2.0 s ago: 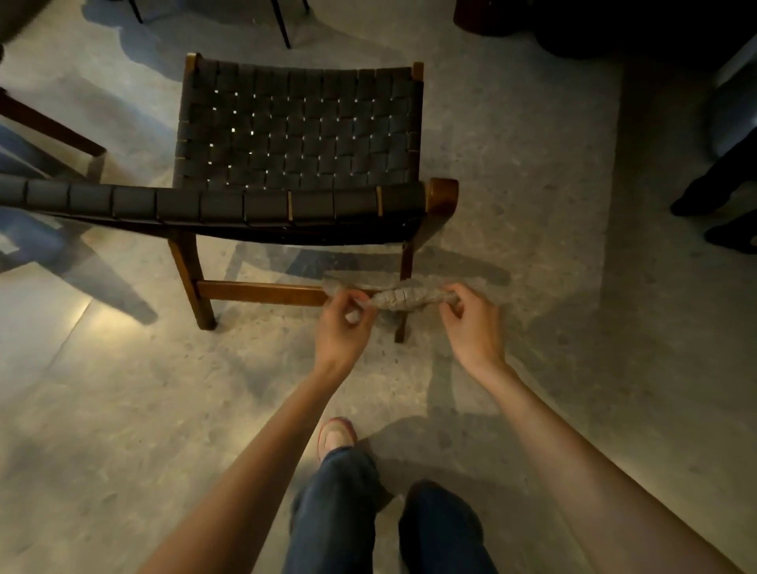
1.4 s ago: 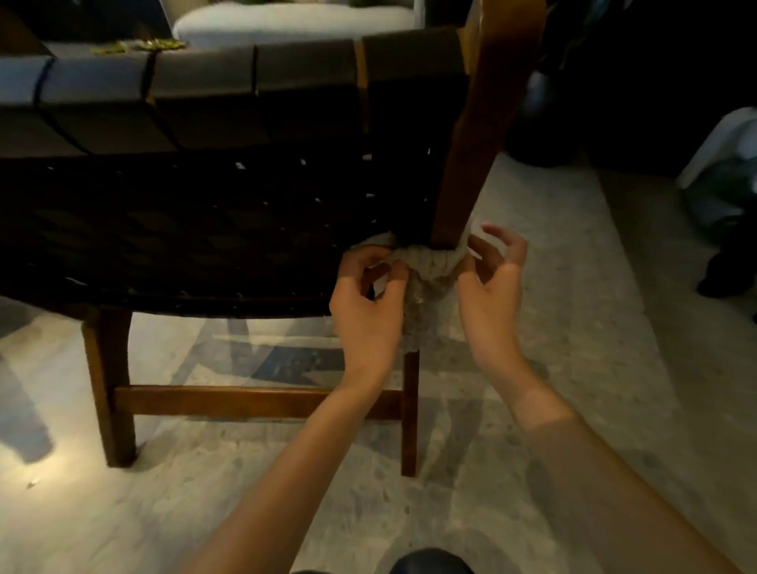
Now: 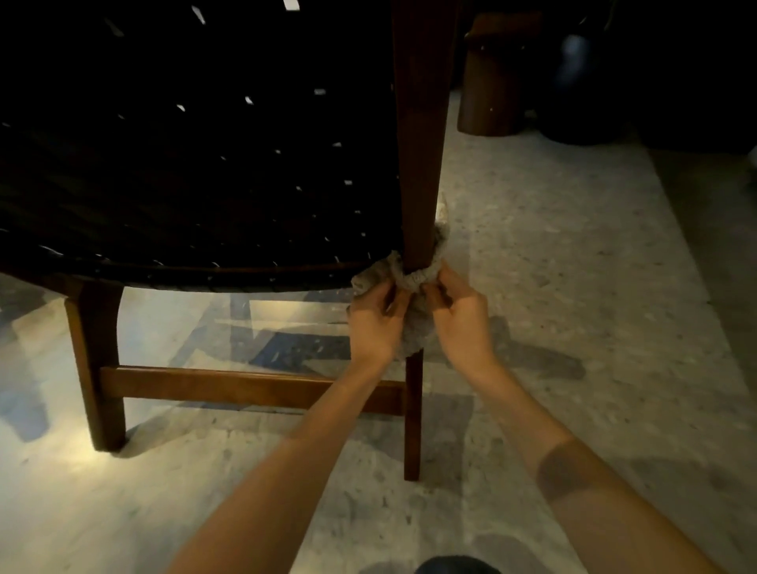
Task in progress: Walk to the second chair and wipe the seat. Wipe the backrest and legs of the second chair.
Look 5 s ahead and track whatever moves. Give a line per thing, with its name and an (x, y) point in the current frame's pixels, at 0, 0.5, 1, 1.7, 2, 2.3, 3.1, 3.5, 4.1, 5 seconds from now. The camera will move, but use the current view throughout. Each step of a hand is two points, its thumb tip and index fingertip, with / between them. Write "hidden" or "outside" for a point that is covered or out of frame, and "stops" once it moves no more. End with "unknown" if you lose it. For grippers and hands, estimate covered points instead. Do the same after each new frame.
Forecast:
grey-beige cleaning cloth: (410, 290) (412, 325) (413, 352) (405, 440) (412, 452) (407, 476) (358, 374) (294, 341) (325, 76) (397, 282)
left hand: (403, 290)/(407, 297) (398, 300)/(408, 306) (404, 330)/(410, 340) (407, 434)/(404, 440) (403, 419)/(410, 432) (401, 466)/(397, 478) (354, 380)/(329, 276) (279, 301)/(271, 288) (280, 10)/outside (374, 255)/(387, 239)
right hand: (426, 284)/(416, 260) (420, 300)/(421, 287) (424, 327)/(416, 334) (415, 428)/(416, 417) (413, 407)/(414, 389) (416, 458)/(412, 459) (351, 328)/(360, 315) (291, 324)/(312, 291) outside/(401, 7) (401, 279)/(408, 276)

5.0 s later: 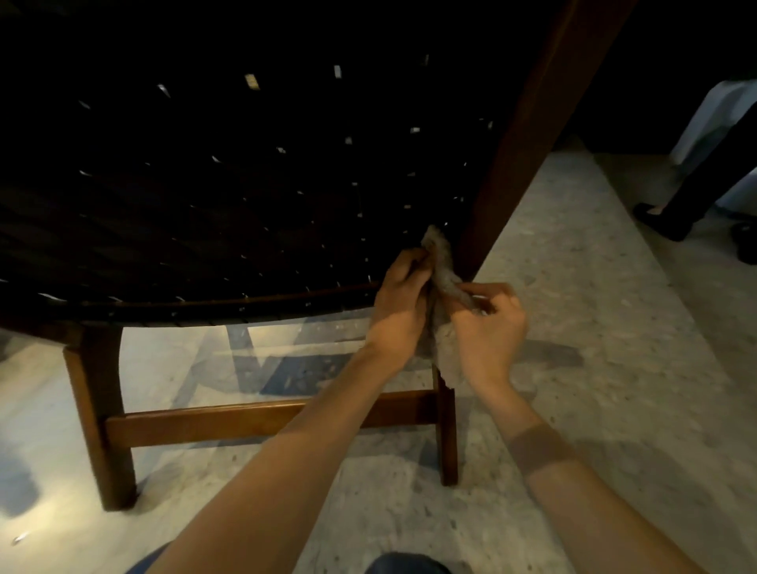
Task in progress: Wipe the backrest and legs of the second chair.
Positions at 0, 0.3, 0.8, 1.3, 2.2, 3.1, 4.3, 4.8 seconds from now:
grey-beige cleaning cloth: (442, 296) (434, 301) (353, 339) (167, 310) (358, 85) (287, 218) (168, 278) outside
left hand: (417, 272)/(426, 256) (414, 286)/(420, 266) (334, 320)/(286, 244) (126, 248)/(107, 215) (250, 221)/(214, 104) (118, 271)/(55, 154) (16, 293)/outside (5, 287)/outside
right hand: (447, 293)/(455, 289) (438, 304)/(447, 302) (362, 307)/(366, 287) (182, 300)/(194, 205) (380, 63)/(360, 60) (295, 241)/(265, 220) (186, 292)/(130, 283) outside

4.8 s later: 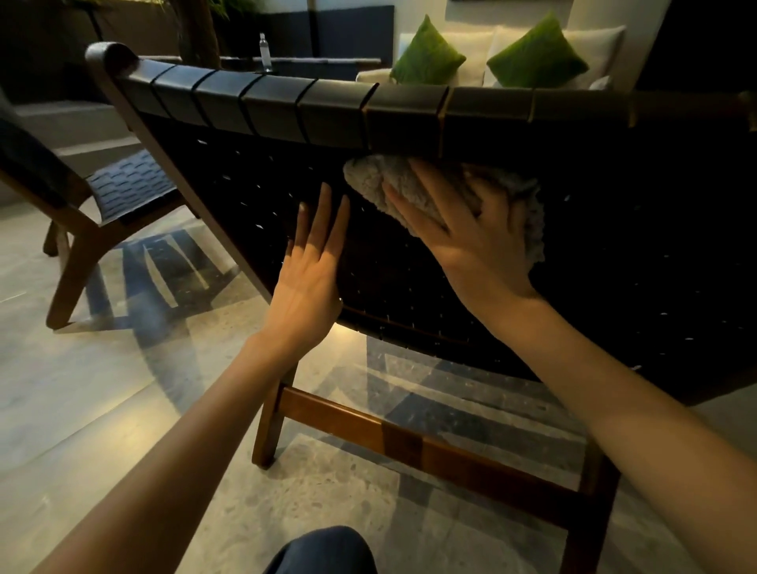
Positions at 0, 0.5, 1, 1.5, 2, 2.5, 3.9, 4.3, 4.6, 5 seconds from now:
grey-beige cleaning cloth: (432, 195) (432, 330) (363, 209) (354, 245) (355, 310) (269, 172) (231, 179) (288, 264) (316, 307) (337, 312)
left hand: (341, 281)/(340, 198) (340, 279)/(340, 215) (305, 282)/(296, 213) (287, 281)/(280, 220) (228, 283)/(197, 217) (191, 250)/(166, 176) (183, 260)/(168, 179) unknown
right hand: (426, 206)/(389, 174) (405, 340)/(382, 325) (360, 217)/(346, 197) (364, 245)/(332, 223) (346, 317)/(309, 300) (250, 181)/(222, 146) (203, 211)/(219, 176) unknown

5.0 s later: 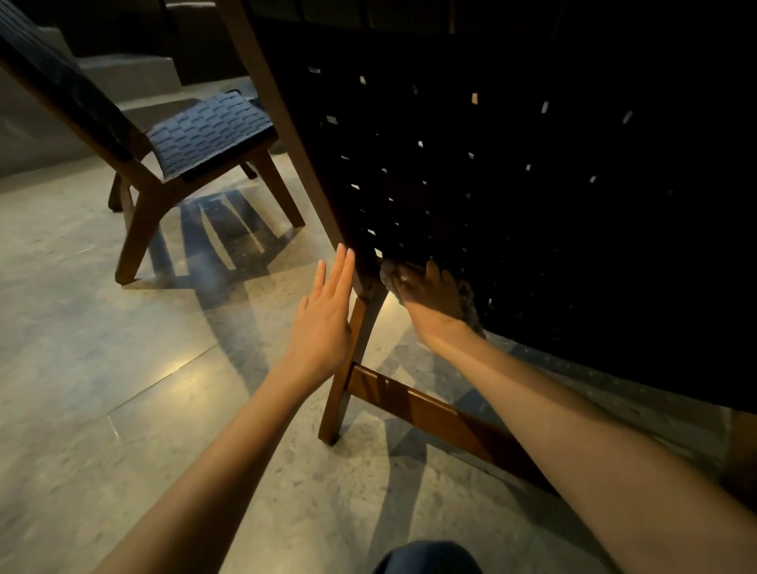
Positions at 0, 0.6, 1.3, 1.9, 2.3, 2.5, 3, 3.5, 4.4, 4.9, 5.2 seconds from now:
grey-beige cleaning cloth: (426, 292) (645, 372) outside (653, 483) (602, 490) (614, 514) (657, 549) (755, 501) (730, 542) outside (628, 499)
left hand: (337, 313)/(350, 244) (521, 370)/(534, 313) (591, 417)/(624, 365) (634, 455)/(639, 453) (591, 440)/(602, 446) (590, 443)/(601, 447) (655, 481)/(650, 485) (749, 433)/(742, 428) (741, 534)/(736, 502) (724, 537)/(728, 492) (618, 463)/(612, 401)
right hand: (425, 306)/(400, 269) (638, 404)/(599, 364) outside/(748, 380) (635, 491)/(653, 423) (616, 464)/(619, 419) (652, 468)/(645, 442) (715, 529)/(714, 480) outside (748, 549)/(731, 527) outside (647, 505)/(657, 487)

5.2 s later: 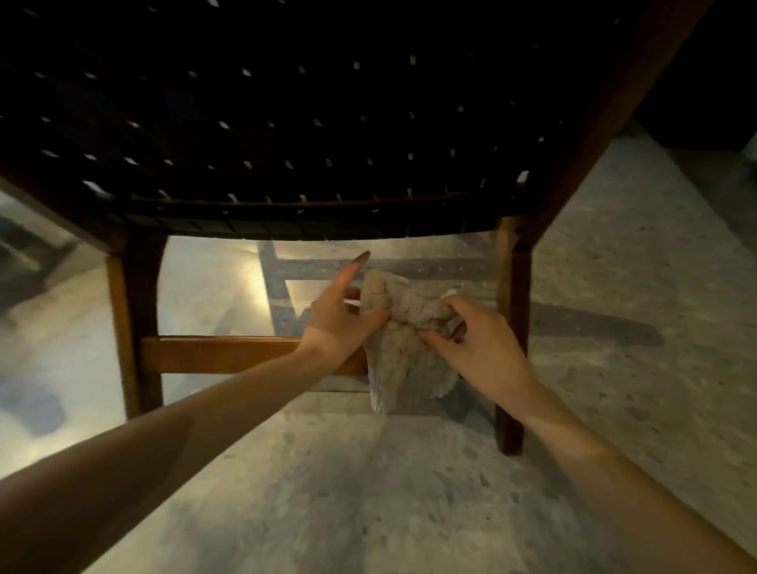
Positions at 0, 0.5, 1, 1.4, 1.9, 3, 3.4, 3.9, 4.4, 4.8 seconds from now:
grey-beige cleaning cloth: (406, 335) outside outside outside outside (45, 277) (78, 234) (122, 246) (131, 302) (132, 347)
left hand: (388, 305)/(369, 250) outside unknown
right hand: (420, 332)/(429, 315) (61, 154)/(60, 143) outside outside outside (71, 255)/(78, 284) (102, 224)/(151, 221) (117, 248)/(124, 247) (131, 283)/(147, 284) (129, 340)/(136, 331)

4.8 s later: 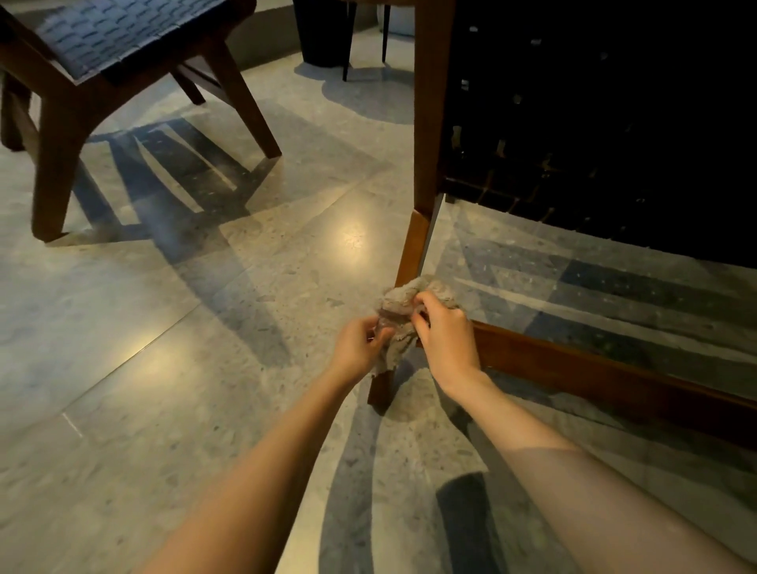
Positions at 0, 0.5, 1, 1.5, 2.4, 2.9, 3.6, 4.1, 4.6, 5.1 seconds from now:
grey-beige cleaning cloth: (405, 314) (390, 377) (441, 319) (440, 339) (612, 389) (689, 410) (474, 346) (486, 352) (713, 421) (711, 415)
left hand: (394, 326)/(401, 328) (375, 389)/(380, 400) (422, 316)/(417, 275) (403, 325)/(437, 285) (592, 380)/(601, 337) (672, 403)/(682, 360) (458, 346)/(460, 312) (472, 341)/(479, 303) (668, 419)/(716, 370) (669, 391)/(701, 372)
right hand: (412, 309)/(413, 298) (401, 376)/(399, 375) (479, 298)/(487, 310) (463, 336)/(451, 299) (617, 405)/(631, 355) (688, 425)/(716, 377) (487, 349)/(484, 309) (498, 341)/(493, 311) (739, 420)/(738, 386) outside

